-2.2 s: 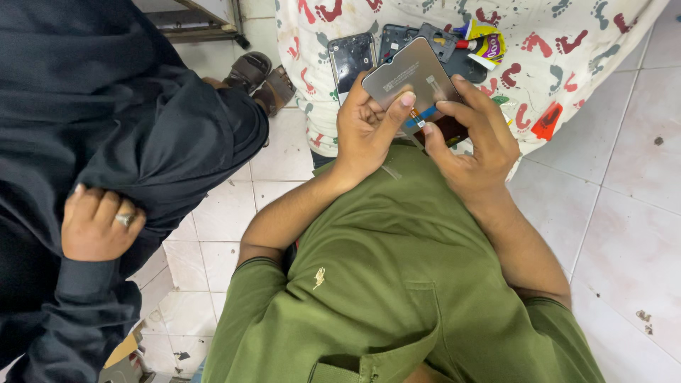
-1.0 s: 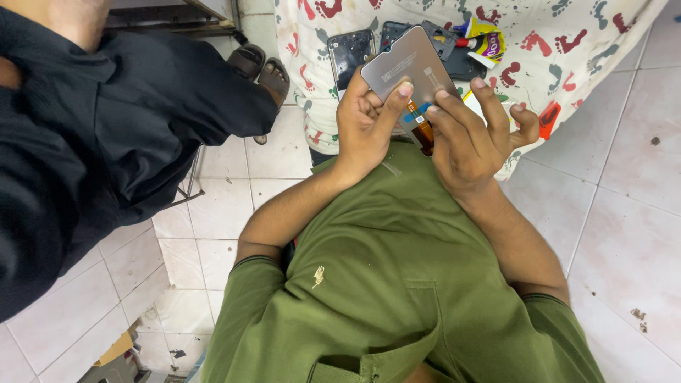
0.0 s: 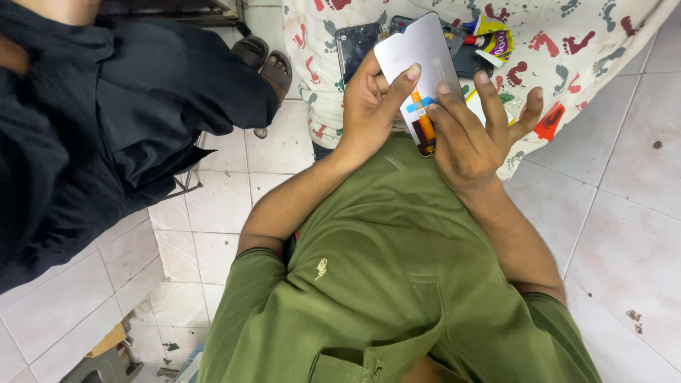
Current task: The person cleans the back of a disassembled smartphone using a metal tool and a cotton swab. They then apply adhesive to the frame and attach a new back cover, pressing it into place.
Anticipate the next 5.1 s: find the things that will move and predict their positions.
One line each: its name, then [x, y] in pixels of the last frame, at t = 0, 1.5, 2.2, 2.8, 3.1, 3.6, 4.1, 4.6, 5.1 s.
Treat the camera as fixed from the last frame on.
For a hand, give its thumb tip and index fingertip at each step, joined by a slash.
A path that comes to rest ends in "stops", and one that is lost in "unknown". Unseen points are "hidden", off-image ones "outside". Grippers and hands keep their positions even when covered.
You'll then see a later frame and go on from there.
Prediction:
silver phone display panel with orange flex cable: [421, 81] [418, 84] [421, 75] [397, 62] [406, 61] [405, 61] [401, 66] [399, 69] [406, 76]
small blue tape strip: [419, 104] [412, 105] [417, 107] [398, 77] [414, 95] [411, 87] [407, 92] [409, 94] [412, 98]
left hand: [412, 71]/[412, 46] [408, 70]/[409, 49] [417, 85]/[411, 48] [398, 58]/[385, 24] [407, 76]/[395, 34] [402, 70]/[384, 36] [398, 83]/[380, 57] [400, 86]/[377, 62] [402, 93]/[387, 87]
right hand: [443, 109]/[435, 109] [432, 117]/[426, 118] [433, 122]/[424, 123] [414, 134]/[411, 137] [416, 115]/[430, 97] [414, 111]/[428, 113] [402, 108]/[424, 92] [406, 103]/[420, 101] [407, 102]/[422, 100]

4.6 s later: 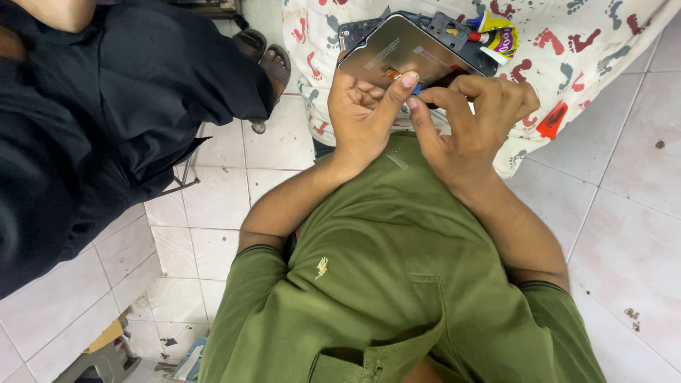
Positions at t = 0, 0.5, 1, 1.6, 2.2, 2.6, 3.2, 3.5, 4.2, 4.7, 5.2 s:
silver phone display panel with orange flex cable: [406, 64] [413, 72] [419, 100] [406, 65] [401, 55] [401, 56] [404, 53] [403, 53] [402, 49] [364, 13] [359, 25]
small blue tape strip: [416, 90] [418, 94] [415, 92] [410, 90] [404, 93] [403, 94] [401, 95] [400, 94] [400, 91] [417, 131] [528, 92]
left hand: [407, 82]/[384, 56] [408, 89]/[393, 83] [403, 105]/[385, 100] [395, 84]/[380, 75] [394, 71]/[380, 51] [395, 72]/[379, 43] [395, 69]/[381, 42] [396, 66]/[379, 38] [396, 61]/[379, 32] [354, 20]/outside [356, 26]/[331, 4]
right hand: [412, 100]/[427, 97] [414, 99]/[429, 96] [421, 112]/[431, 104] [415, 106]/[418, 93] [413, 97]/[412, 97] [419, 102]/[412, 101] [417, 108]/[412, 103] [414, 108]/[416, 109] [412, 105]/[413, 108] [439, 118]/[440, 126] unknown

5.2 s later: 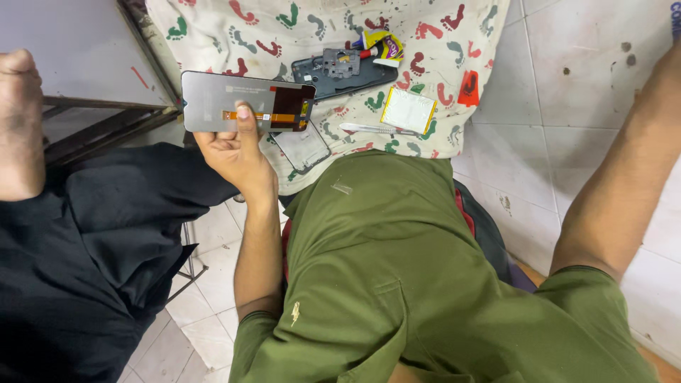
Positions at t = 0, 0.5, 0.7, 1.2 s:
silver phone display panel with orange flex cable: [248, 103] [292, 101] [330, 116] [344, 103]
small blue tape strip: [398, 104] [488, 21] outside outside
left hand: [244, 105]/[219, 97] [286, 111]/[258, 82] [325, 124]/[307, 86] [285, 106]/[278, 81]

